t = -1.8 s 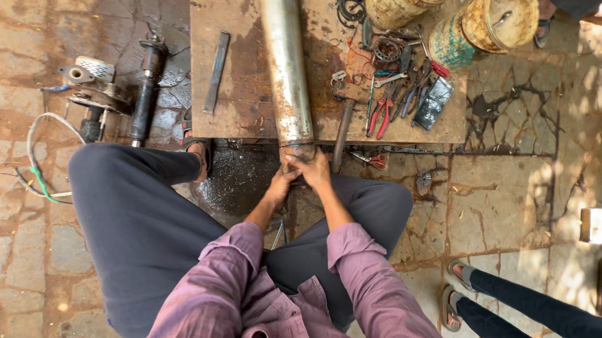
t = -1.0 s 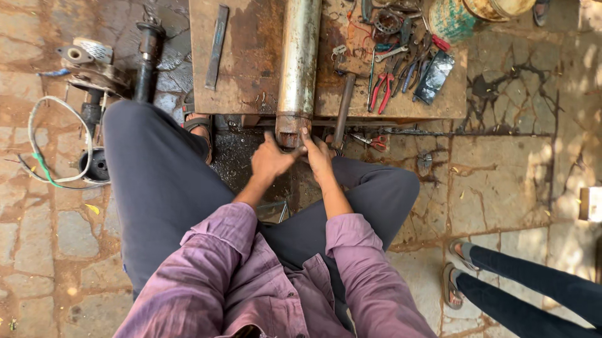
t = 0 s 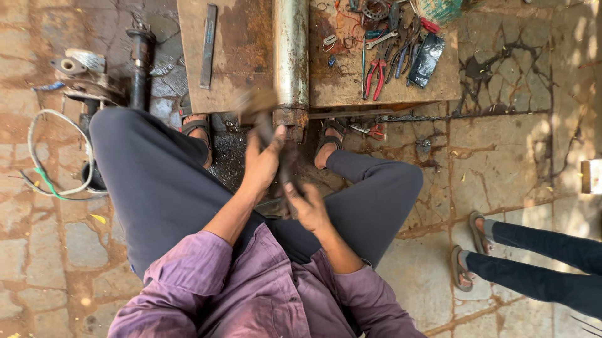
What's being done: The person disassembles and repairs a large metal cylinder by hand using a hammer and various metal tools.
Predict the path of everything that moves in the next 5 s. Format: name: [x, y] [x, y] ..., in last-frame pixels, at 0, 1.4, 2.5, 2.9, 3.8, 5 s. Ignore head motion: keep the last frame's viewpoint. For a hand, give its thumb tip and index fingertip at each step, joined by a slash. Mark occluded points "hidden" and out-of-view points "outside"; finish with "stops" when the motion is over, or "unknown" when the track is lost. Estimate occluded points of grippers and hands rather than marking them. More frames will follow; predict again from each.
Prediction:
wooden-handled hammer: [270, 141] [272, 163] [344, 137] [348, 155] [377, 112] [326, 68]
flat metal bar: [208, 47] [208, 47] [222, 57] [254, 71] [286, 107] [277, 101]
left hand: [274, 132]/[267, 130] [278, 147]/[284, 154] [221, 67]/[210, 69] [227, 80]/[257, 91] [274, 125]/[266, 122] [268, 126]/[273, 119]
right hand: [293, 181]/[290, 188] [310, 135]/[300, 140] [334, 146]/[333, 149] [340, 151]/[342, 154] [375, 143]/[363, 138] [328, 97]/[329, 98]

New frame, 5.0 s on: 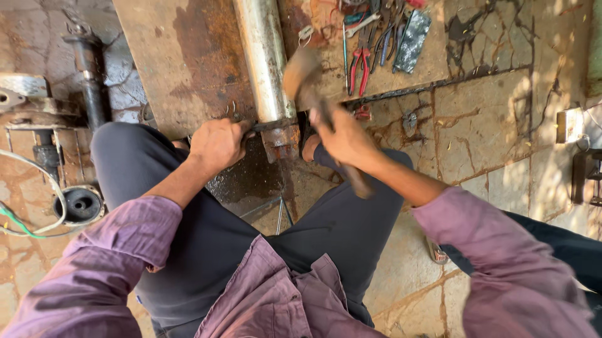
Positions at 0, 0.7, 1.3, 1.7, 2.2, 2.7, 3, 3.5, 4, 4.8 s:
large steel cylinder with rusty end: [264, 58] [264, 58] [264, 58] [264, 58] [264, 58] [264, 58] [264, 58] [264, 58] [264, 58] [263, 77]
wooden-handled hammer: [320, 111] [341, 65] [327, 97] [336, 67] [332, 88] [334, 99] [352, 65] [352, 92] [342, 83] [330, 88]
flat metal bar: [254, 128] [250, 130] [247, 127] [250, 130] [252, 130] [251, 131] [249, 134] [246, 132] [263, 162] [244, 153]
left hand: [244, 139]/[248, 128] [247, 141]/[248, 130] [249, 138]/[249, 129] [248, 142]/[248, 132] [248, 143]/[246, 130] [246, 145]/[247, 131] [249, 143]/[249, 133] [248, 140]/[243, 130] [299, 180]/[257, 180] [276, 180]/[252, 172]
right hand: [314, 111]/[314, 103] [335, 67]/[339, 77] [315, 102]/[325, 111] [322, 75]/[331, 84] [324, 89]/[333, 100] [319, 102]/[332, 114] [344, 70]/[348, 91] [349, 88]/[347, 104] [334, 95]/[347, 88] [291, 177]/[270, 168]

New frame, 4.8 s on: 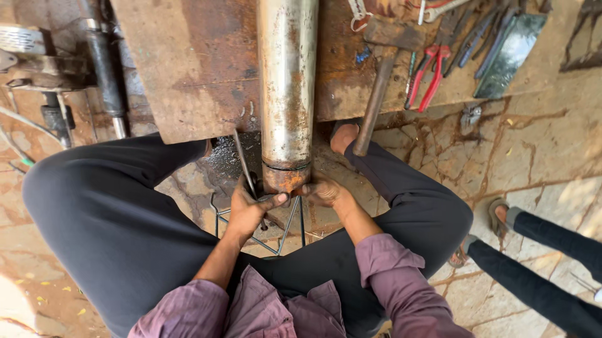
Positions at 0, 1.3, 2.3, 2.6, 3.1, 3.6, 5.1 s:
large steel cylinder with rusty end: [288, 77] [272, 72] [258, 61] stops
wooden-handled hammer: [380, 83] [380, 83] [411, 107] [381, 105] [373, 81] [365, 85] [364, 64]
flat metal bar: [246, 174] [274, 160] [267, 152] [267, 151] [264, 158] [267, 161] [263, 168]
left hand: [285, 195]/[262, 174] [272, 171]/[266, 153] [254, 174]/[260, 150] [253, 168]/[259, 148] [259, 168]/[261, 152] [260, 173]/[261, 159] [259, 179]/[261, 165]
right hand: [305, 189]/[286, 165] [290, 175]/[334, 139] [409, 122]/[403, 138] [402, 141]/[394, 161] [386, 113]/[391, 142] [377, 127]/[385, 155] [357, 121]/[370, 148]

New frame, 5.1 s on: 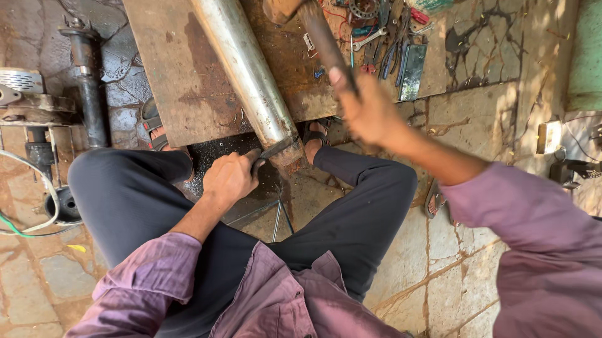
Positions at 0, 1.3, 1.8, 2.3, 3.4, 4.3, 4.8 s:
wooden-handled hammer: [329, 54] [332, 110] [335, 102] [335, 119] [325, 79] stops
flat metal bar: [259, 158] [258, 162] [256, 161] [257, 160] [194, 68] [248, 183] [259, 158]
thin screwdriver with green band: [352, 59] [352, 59] [352, 59] [352, 59] [363, 48] [371, 166] [371, 179]
left hand: [257, 167]/[256, 157] [258, 171]/[256, 160] [256, 169]/[256, 162] [255, 166]/[253, 156] [208, 102]/[183, 71] [276, 186]/[260, 189] [295, 173]/[248, 160]
right hand: [332, 90]/[341, 114] [342, 118]/[353, 142] [347, 112]/[353, 140] [347, 131]/[349, 154] [339, 76]/[346, 71] [353, 127]/[352, 129] [342, 133]/[343, 131]

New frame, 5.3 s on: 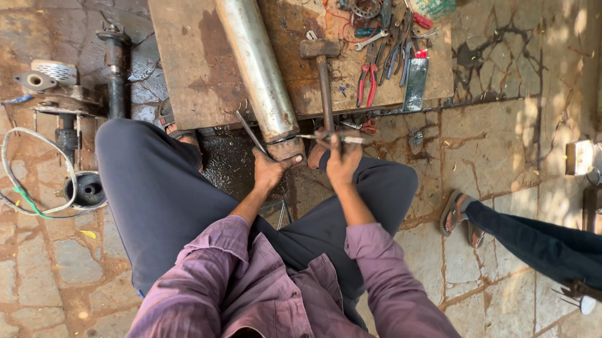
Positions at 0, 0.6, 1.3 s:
large steel cylinder with rusty end: [260, 73] [267, 66] [273, 68]
flat metal bar: [257, 141] [255, 136] [213, 74]
thin screwdriver with green band: [331, 138] [350, 143] [347, 127]
left hand: [298, 156]/[266, 146] [302, 156]/[262, 153] [269, 133]/[247, 124]
right hand: [333, 132]/[337, 128] [350, 139]/[348, 139] [370, 123]/[355, 125]

